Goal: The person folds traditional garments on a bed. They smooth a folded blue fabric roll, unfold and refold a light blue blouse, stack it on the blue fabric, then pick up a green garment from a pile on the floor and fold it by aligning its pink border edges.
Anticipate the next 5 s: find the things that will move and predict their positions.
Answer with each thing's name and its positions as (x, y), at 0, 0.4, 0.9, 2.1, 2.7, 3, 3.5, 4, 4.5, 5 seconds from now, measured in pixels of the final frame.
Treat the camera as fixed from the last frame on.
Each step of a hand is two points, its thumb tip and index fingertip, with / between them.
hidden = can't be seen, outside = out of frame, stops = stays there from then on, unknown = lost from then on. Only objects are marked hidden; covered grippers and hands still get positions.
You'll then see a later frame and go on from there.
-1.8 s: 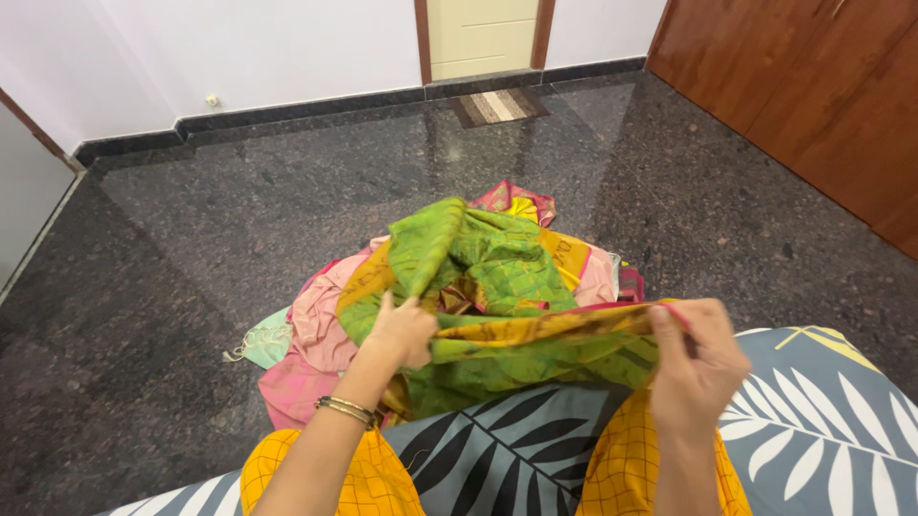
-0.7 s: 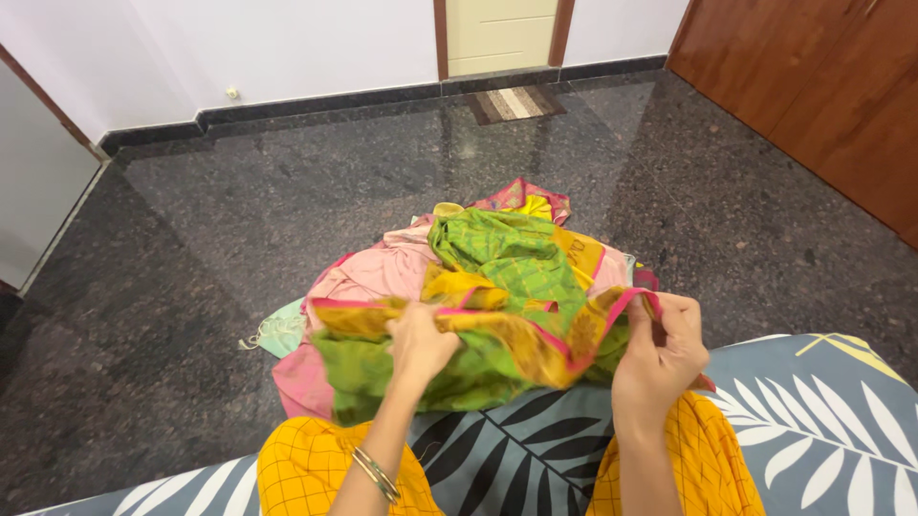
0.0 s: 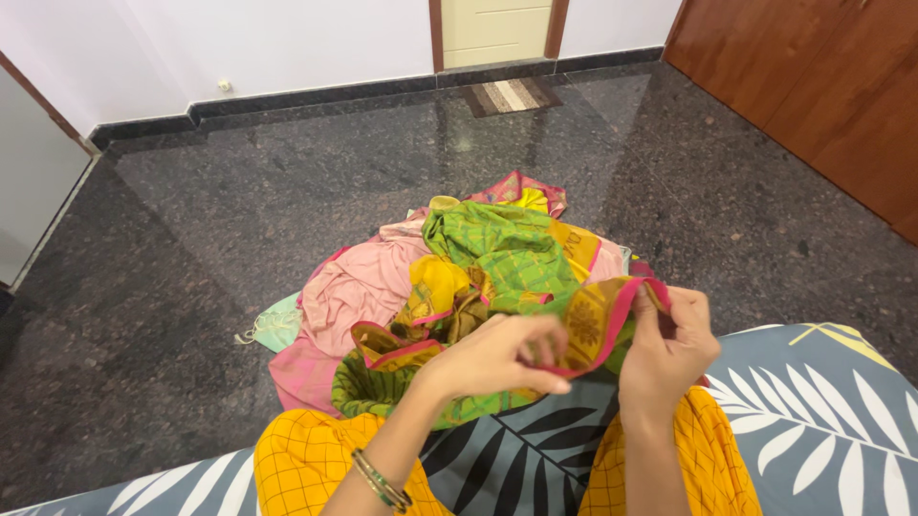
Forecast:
green saree with gold and pink border: (502, 294) (507, 310) (522, 318) (495, 314) (520, 316) (524, 337) (517, 326) (486, 312) (512, 336) (525, 324)
left hand: (555, 385)/(549, 359) (412, 275)/(418, 277) (537, 256)/(533, 244) (346, 274)/(359, 261) (494, 260)/(475, 271) (534, 293)/(516, 290) (387, 302)/(358, 300) (335, 226)/(353, 242) (512, 295)/(500, 290) (416, 330)/(414, 320)
right hand: (640, 289)/(642, 287) (650, 289)/(663, 278) (525, 291)/(555, 228) (601, 277)/(590, 271) (578, 288)/(601, 248) (547, 288)/(534, 279) (657, 273)/(642, 274) (603, 290)/(586, 291) (535, 319)/(545, 272) (612, 293)/(611, 279)

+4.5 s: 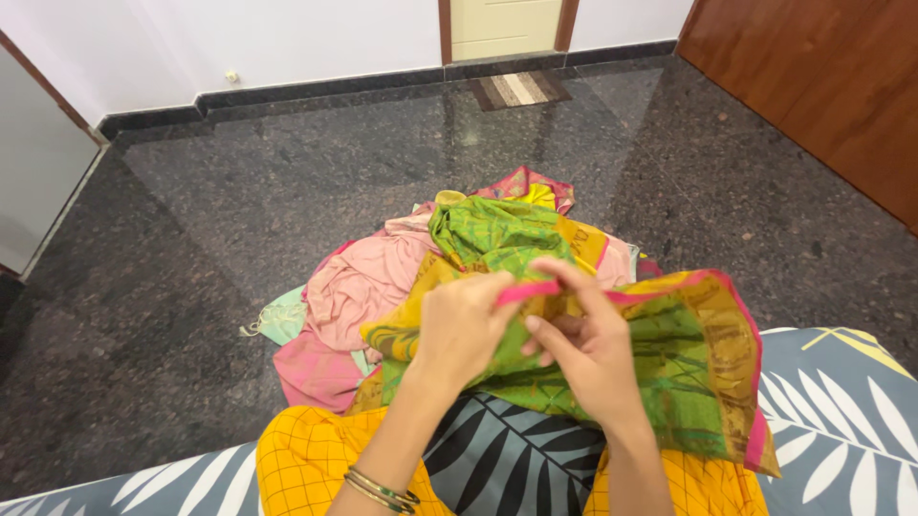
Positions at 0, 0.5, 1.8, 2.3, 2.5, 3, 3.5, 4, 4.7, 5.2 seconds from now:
green saree with gold and pink border: (516, 337) (530, 324) (512, 278) (509, 311) (507, 308) (513, 286) (504, 309) (506, 312) (515, 288) (504, 317)
left hand: (517, 295)/(506, 289) (420, 327)/(418, 317) (489, 314)/(484, 295) (363, 309)/(367, 297) (363, 280)/(366, 266) (485, 304)/(483, 298) (441, 269)/(448, 265) (339, 245)/(344, 238) (488, 345)/(489, 292) (416, 285)/(409, 280)
right hand: (540, 320)/(552, 272) (621, 295)/(620, 281) (515, 328)/(519, 278) (605, 299)/(603, 281) (633, 288)/(635, 273) (495, 337)/(502, 310) (542, 323)/(544, 307) (591, 343)/(587, 332) (498, 319)/(496, 315) (556, 333)/(558, 317)

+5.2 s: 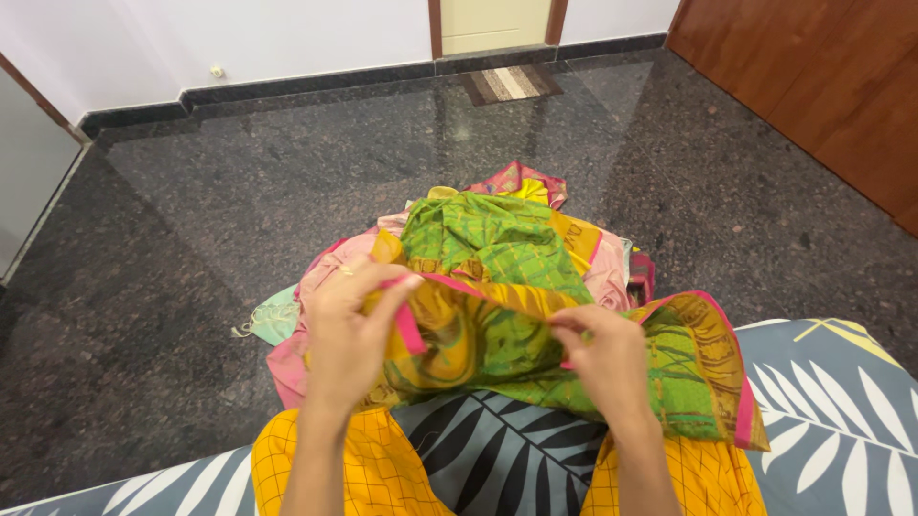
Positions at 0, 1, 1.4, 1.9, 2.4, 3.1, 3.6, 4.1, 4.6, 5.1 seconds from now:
green saree with gold and pink border: (502, 315) (490, 309) (477, 311) (520, 292) (502, 318) (479, 306) (464, 266) (422, 325) (402, 325) (416, 319)
left hand: (413, 285)/(405, 279) (307, 250)/(309, 256) (367, 266)/(360, 262) (493, 352)/(474, 319) (351, 260)/(335, 269) (340, 269)/(331, 283) (435, 292)/(413, 291) (329, 238)/(329, 222) (194, 251)/(201, 245) (281, 263)/(292, 260)
right hand: (554, 329)/(556, 314) (551, 366)/(555, 372) (493, 290)/(494, 291) (480, 326)/(472, 320) (567, 325)/(559, 304) (553, 280)/(548, 278) (441, 294)/(433, 281) (418, 316)/(409, 264) (470, 361)/(474, 345) (465, 237)/(464, 234)

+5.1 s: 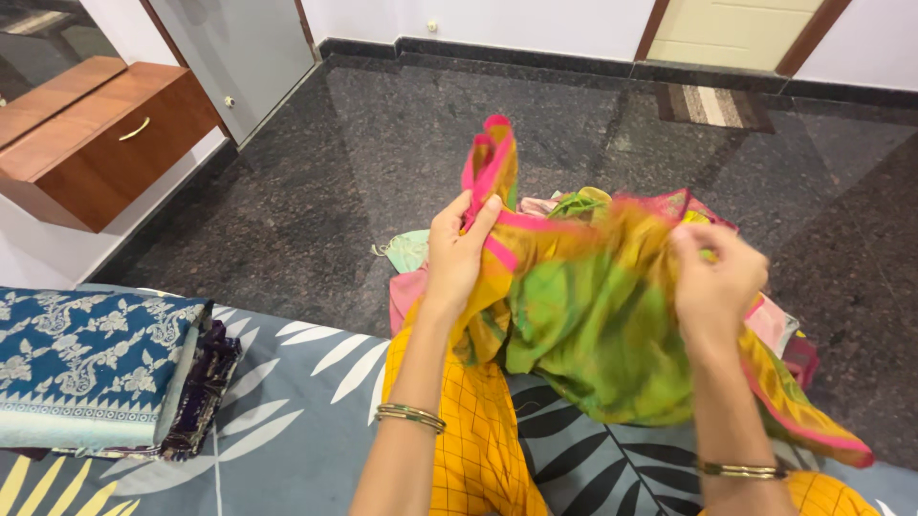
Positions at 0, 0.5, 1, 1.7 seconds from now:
left hand: (498, 203)/(503, 205) (598, 260)/(582, 230) (593, 253)/(555, 269) (498, 204)/(487, 230)
right hand: (665, 243)/(664, 240) (591, 277)/(585, 261) (588, 305)/(583, 286) (692, 379)/(686, 367)

